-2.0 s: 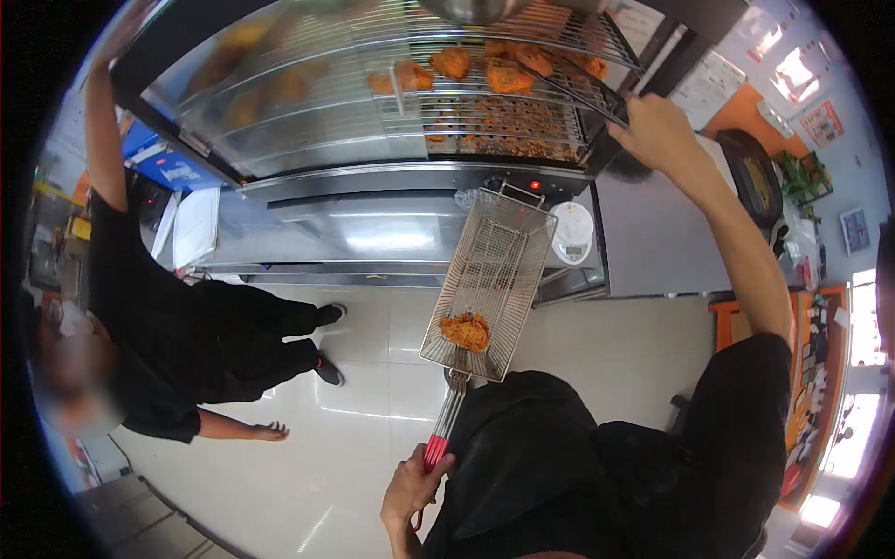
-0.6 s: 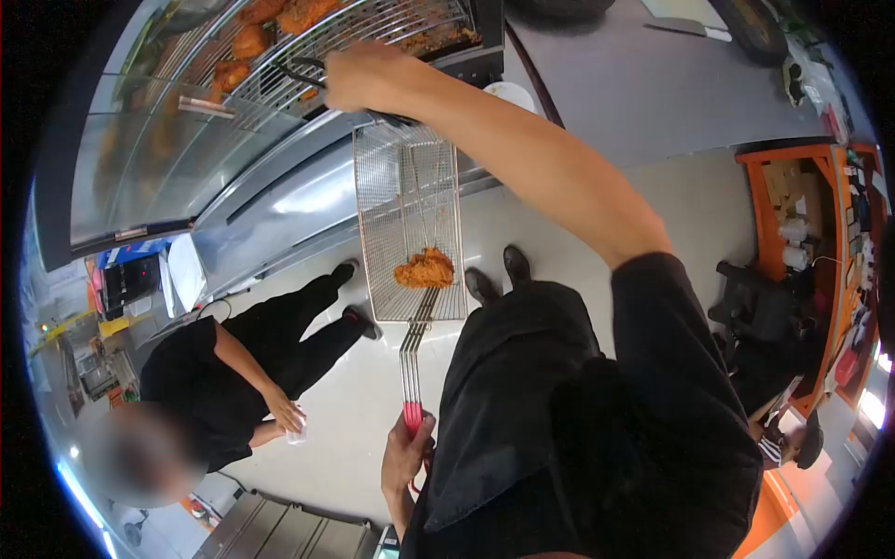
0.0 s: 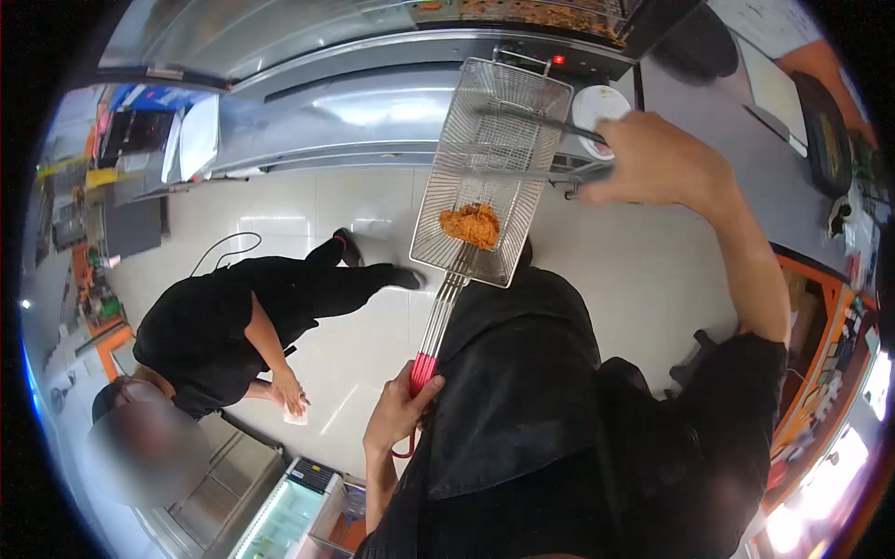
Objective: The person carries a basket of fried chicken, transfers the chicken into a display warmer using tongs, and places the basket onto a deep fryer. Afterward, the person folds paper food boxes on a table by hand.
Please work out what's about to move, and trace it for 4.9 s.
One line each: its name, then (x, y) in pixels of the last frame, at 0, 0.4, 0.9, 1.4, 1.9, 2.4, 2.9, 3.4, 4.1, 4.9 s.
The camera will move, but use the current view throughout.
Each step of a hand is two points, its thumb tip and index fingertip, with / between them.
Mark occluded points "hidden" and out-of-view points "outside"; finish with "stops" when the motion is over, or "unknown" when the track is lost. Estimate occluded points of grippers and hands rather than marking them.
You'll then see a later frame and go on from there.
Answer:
wire fryer basket with red handle: (491, 170) (490, 170) (492, 166) (493, 169) (491, 167) (493, 167) (494, 164) (492, 192) (313, 325) (266, 377)
black tongs: (543, 145) (494, 219) (529, 186) (686, 16) outside outside outside (323, 67) outside outside
fried chicken piece: (470, 225) (465, 225) (459, 200) outside outside outside outside outside hidden hidden
sliding glass warmer door: (259, 34) (259, 34) (259, 34) (259, 34) (259, 34) (259, 34) (259, 34) (259, 34) (332, 7) outside
left hand: (441, 379)/(433, 380) (443, 378)/(429, 375) (441, 376)/(424, 376) (434, 373)/(417, 373) (439, 375)/(420, 378) (445, 378)/(424, 379) (449, 376)/(432, 375) (451, 389)/(444, 393) (401, 423)/(409, 436) (310, 401)/(315, 410)
right hand: (594, 193)/(612, 150) (545, 225)/(548, 194) (598, 209)/(622, 176) (703, 29)/(693, 68) outside outside outside (438, 92)/(431, 22) (423, 3)/outside (570, 0)/outside

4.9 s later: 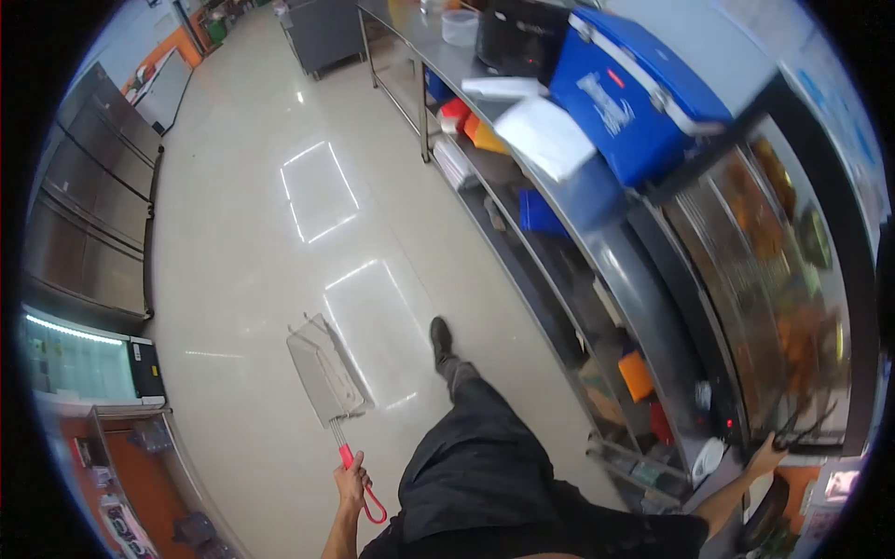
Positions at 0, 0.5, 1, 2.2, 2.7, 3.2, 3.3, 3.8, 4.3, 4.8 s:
wire fryer basket with red handle: (326, 370) (249, 307) (200, 242) (218, 41) (263, 2) outside outside outside stops
black tongs: (803, 425) (394, 138) (272, 101) (279, 62) (269, 51) (258, 46) (255, 44) (254, 51) (259, 48) (271, 34)
left hand: (361, 453)/(355, 465) (277, 338)/(275, 348) (208, 239)/(207, 242) (205, 53)/(202, 55) (232, 17)/(229, 18) outside/(252, 0) outside outside stops
right hand: (775, 433)/(787, 444) (387, 165)/(393, 151) (260, 113)/(269, 113) (271, 65)/(275, 68) (261, 52)/(262, 57) (249, 47)/(245, 50) (246, 45)/(244, 49) (246, 51)/(247, 53) (254, 47)/(251, 52) (265, 36)/(259, 38)

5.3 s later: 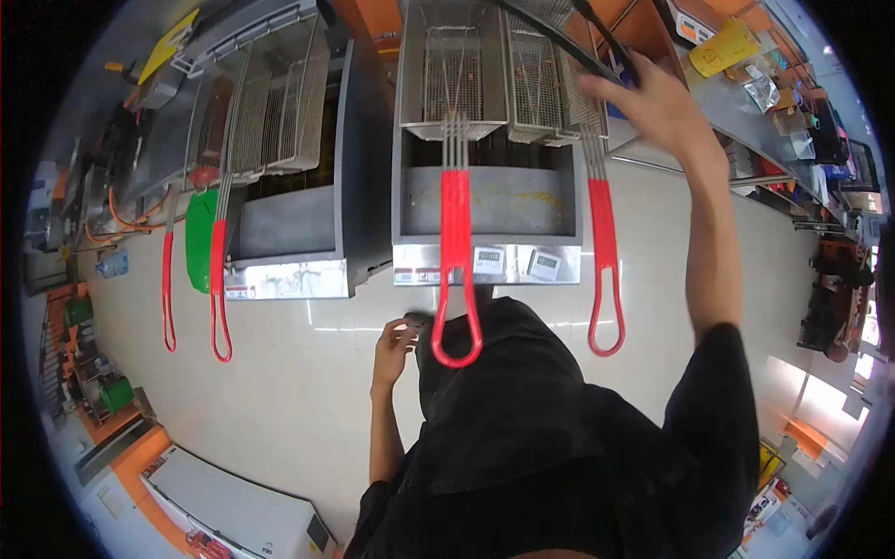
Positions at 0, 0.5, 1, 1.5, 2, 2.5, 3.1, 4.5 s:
black tongs: (573, 35) (471, 74) hidden hidden hidden hidden hidden hidden
left hand: (410, 331)/(407, 320) (403, 448)/(408, 446) (191, 487)/(185, 453) (118, 485)/(99, 462) (99, 451)/(95, 440) (117, 432)/(116, 424) (194, 511)/(197, 506) (233, 556)/(237, 557)
right hand: (590, 83)/(624, 66) (506, 95)/(523, 83) (239, 186)/(261, 152) (226, 347)/(231, 334) (234, 344)/(241, 333) (187, 376)/(192, 375) (139, 460)/(140, 457) outside

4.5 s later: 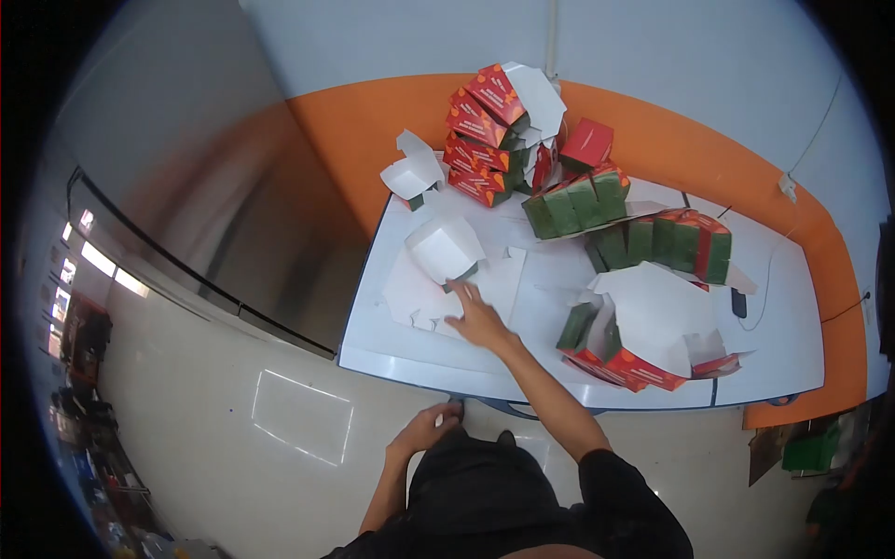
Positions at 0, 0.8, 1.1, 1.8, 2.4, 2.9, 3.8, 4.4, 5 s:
red and green paper food box: (445, 250) (407, 158) (413, 171) stops
red and green paper food box: (441, 296) (441, 296) (441, 296) (448, 281) (446, 294) (466, 280) (467, 293) (454, 282) (467, 278)
left hand: (456, 422)/(457, 405) (389, 290)/(378, 273) (388, 292)/(377, 274) (395, 273)/(397, 272) (398, 291)/(404, 272) (421, 299)/(424, 285) (428, 312)/(433, 306) (420, 280)/(423, 280) (434, 282)/(436, 280)
right hand: (451, 321)/(453, 280) (406, 185)/(403, 179) (408, 195)/(407, 177) (446, 347)/(465, 300) (435, 299)/(440, 285) (451, 316)/(452, 311) (449, 319)/(449, 307) (453, 283)/(459, 271) (459, 288)/(457, 280)

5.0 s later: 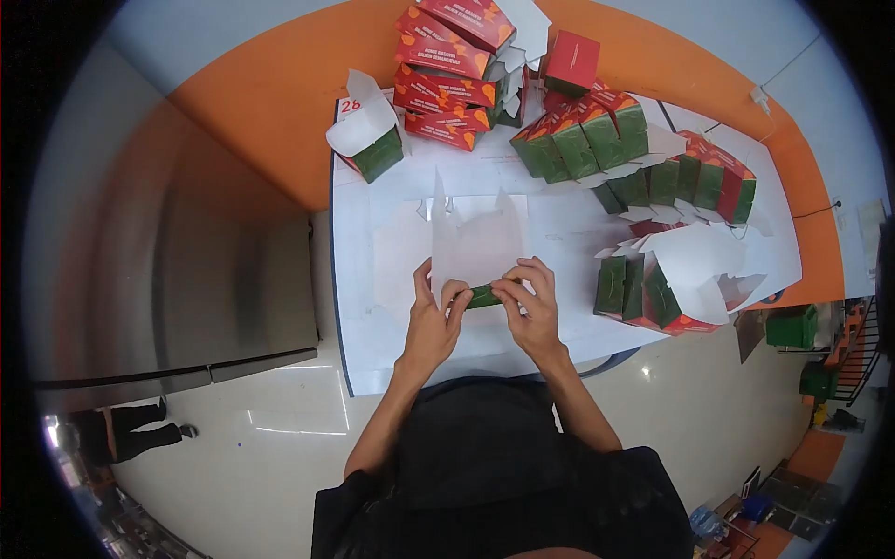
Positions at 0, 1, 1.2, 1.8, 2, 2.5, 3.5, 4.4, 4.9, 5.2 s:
red and green paper food box: (478, 254) (475, 245) (498, 241) (474, 253) (454, 254) (472, 254) (467, 261) (454, 282) (331, 153) (346, 102)
left hand: (465, 292)/(463, 285) (461, 294)/(472, 283) (475, 311)/(489, 295) (445, 309)/(446, 297) (437, 319)/(442, 311) (445, 314)/(450, 289) (445, 298)/(443, 287) (448, 310)/(448, 303) (327, 191)/(323, 187) (354, 129)/(350, 137)
right hand: (500, 291)/(499, 284) (478, 305)/(483, 296) (478, 301)/(478, 286) (443, 338)/(438, 263) (472, 329)/(451, 294) (493, 308)/(479, 302) (481, 286)/(471, 273) (469, 301)/(458, 286) (518, 272)/(520, 243) (520, 300)/(533, 265)

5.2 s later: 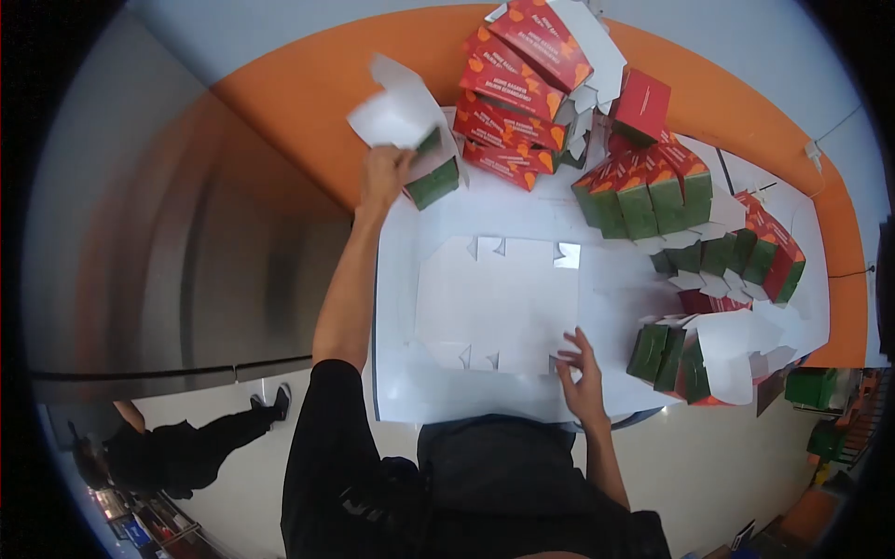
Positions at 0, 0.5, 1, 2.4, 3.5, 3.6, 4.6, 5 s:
red and green paper food box: (403, 123) (416, 149) stops
red and green paper food box: (499, 303) (502, 303) (500, 302) (547, 323) (548, 328) (540, 326) (561, 291) (575, 317)
left hand: (410, 156)/(404, 163) (436, 318)/(412, 284) (439, 332)/(405, 306) (553, 359)/(552, 352) (587, 393)/(589, 374) (583, 390)/(585, 371) (567, 386)/(579, 351) (564, 395)/(533, 373)
right hand: (561, 361)/(579, 328) (555, 373)/(584, 343) (558, 375)/(557, 353) (586, 360)/(590, 344) (591, 378)/(584, 365) (585, 381)/(578, 369) (565, 384)/(562, 378) (635, 398)/(613, 390)

